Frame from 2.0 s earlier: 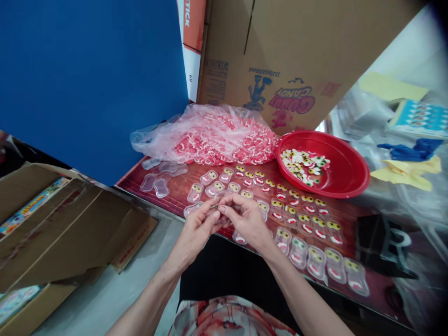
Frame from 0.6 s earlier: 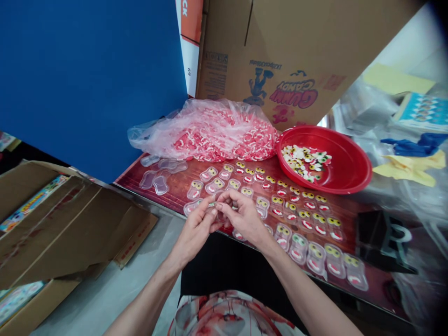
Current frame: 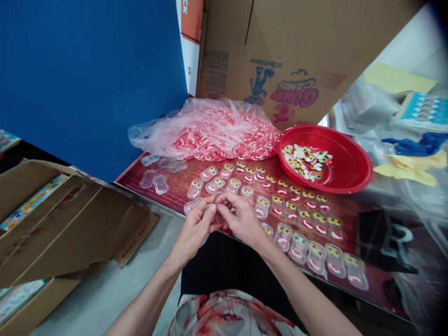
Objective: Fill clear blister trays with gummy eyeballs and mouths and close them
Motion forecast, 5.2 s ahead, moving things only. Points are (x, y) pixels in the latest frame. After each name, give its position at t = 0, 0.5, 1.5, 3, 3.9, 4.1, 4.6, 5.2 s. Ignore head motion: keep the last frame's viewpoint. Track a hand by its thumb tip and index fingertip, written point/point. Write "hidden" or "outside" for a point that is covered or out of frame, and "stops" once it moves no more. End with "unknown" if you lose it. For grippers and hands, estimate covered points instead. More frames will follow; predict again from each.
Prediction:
clear plastic blister tray: (216, 208) (212, 208) (212, 208) (212, 209) (215, 212) (215, 213) (215, 216) (215, 219)
left hand: (221, 205)/(221, 203) (218, 204)/(219, 206) (220, 206)/(223, 200) (215, 209)/(219, 199) (215, 214)/(220, 205) (214, 215)/(219, 203) (218, 216)/(220, 206) (221, 218)/(216, 213)

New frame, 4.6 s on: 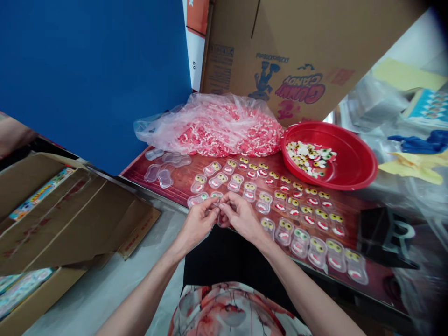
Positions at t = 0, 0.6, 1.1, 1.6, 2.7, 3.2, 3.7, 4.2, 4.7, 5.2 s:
left hand: (222, 209)/(224, 200) (225, 210)/(220, 206) (223, 209)/(217, 207) (224, 208)/(219, 206) (226, 217)/(221, 205) (223, 215)/(218, 204) stops
right hand: (219, 205)/(221, 207) (219, 206)/(219, 209) (215, 212)/(218, 210) (216, 214)/(218, 210) (214, 211)/(220, 208) (214, 212)/(219, 208) (213, 210)/(219, 208) stops

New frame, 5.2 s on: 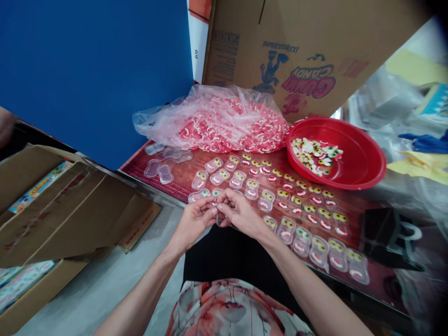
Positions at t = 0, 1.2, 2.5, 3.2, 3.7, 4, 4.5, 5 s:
left hand: (224, 209)/(219, 200) (225, 214)/(225, 201) (221, 216)/(216, 195) (226, 211)/(221, 197) (225, 213)/(228, 206) (221, 209)/(226, 205) (221, 208)/(224, 198) (219, 208)/(222, 198)
right hand: (217, 206)/(219, 206) (217, 208)/(220, 206) (220, 211)/(218, 211) (221, 217)/(222, 214) (221, 221)/(222, 218) (220, 221)/(220, 219) (217, 220)/(221, 221) (217, 219)/(219, 221)

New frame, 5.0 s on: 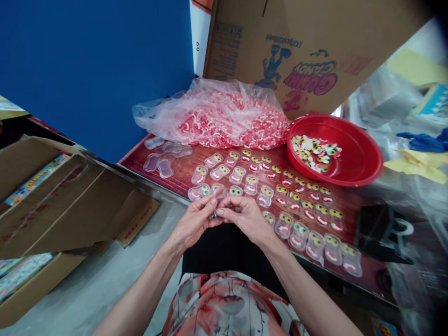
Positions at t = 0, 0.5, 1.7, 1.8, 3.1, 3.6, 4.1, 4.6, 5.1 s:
clear plastic blister tray: (217, 203) (216, 203) (209, 193) (217, 193) (245, 152) (247, 154) (248, 151) (246, 156) hidden
clear plastic blister tray: hidden hidden (243, 200) (243, 198) hidden hidden (253, 167) (250, 168) (242, 160)
left hand: (220, 201)/(223, 191) (222, 201)/(224, 193) (214, 184)/(213, 196) (221, 184)/(220, 197) (241, 156)/(244, 149) (242, 152)/(243, 151) (248, 158)/(249, 156) (245, 162)/(250, 153) (247, 162)/(254, 157)
right hand: (217, 212)/(219, 214) (218, 210)/(220, 217) (248, 198)/(250, 199) (249, 196)/(251, 197) (251, 151)/(248, 150) (253, 150)/(251, 143) (264, 161)/(262, 157) (258, 158)/(255, 157) (261, 158)/(255, 155)

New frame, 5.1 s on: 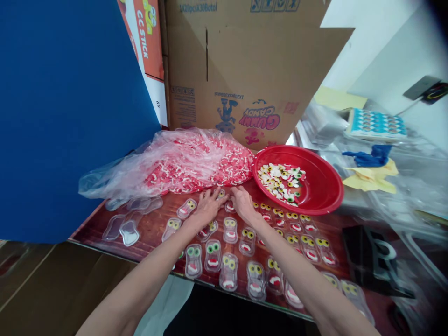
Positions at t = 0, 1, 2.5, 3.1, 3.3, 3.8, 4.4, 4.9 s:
clear plastic blister tray: hidden hidden hidden hidden hidden (128, 219) (128, 229) (193, 244)
clear plastic blister tray: (130, 232) (130, 232) (137, 233) (144, 224) (141, 221) (126, 220) (130, 233) (134, 246)
left hand: (222, 204)/(228, 196) (228, 206)/(230, 195) (124, 227)/(122, 224) (126, 225)/(133, 222) (121, 223)/(129, 221) (101, 214)/(110, 210) (111, 234)/(123, 223) (189, 258)/(197, 248)
right hand: (234, 197)/(229, 194) (246, 209)/(239, 200) (154, 269)/(146, 270) (152, 270)/(143, 272) (151, 269)/(142, 269) (135, 243)/(134, 233) (117, 233)/(132, 229) (194, 248)/(195, 235)

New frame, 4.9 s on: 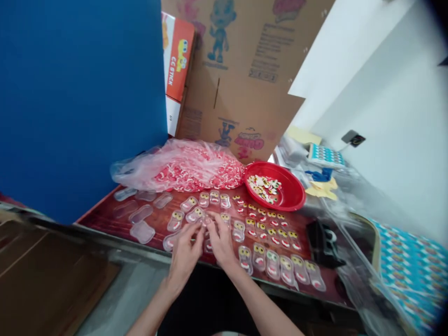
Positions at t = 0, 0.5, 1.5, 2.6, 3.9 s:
clear plastic blister tray: (203, 222) (244, 210) (233, 202) stops
left hand: (201, 231)/(206, 226) (232, 205)/(234, 201) (226, 203)/(231, 193) (227, 203)/(229, 196) (227, 206)/(230, 198)
right hand: (206, 222)/(205, 215) (249, 208)/(247, 203) (238, 201)/(238, 194) (232, 201)/(230, 196) (231, 203)/(230, 198)

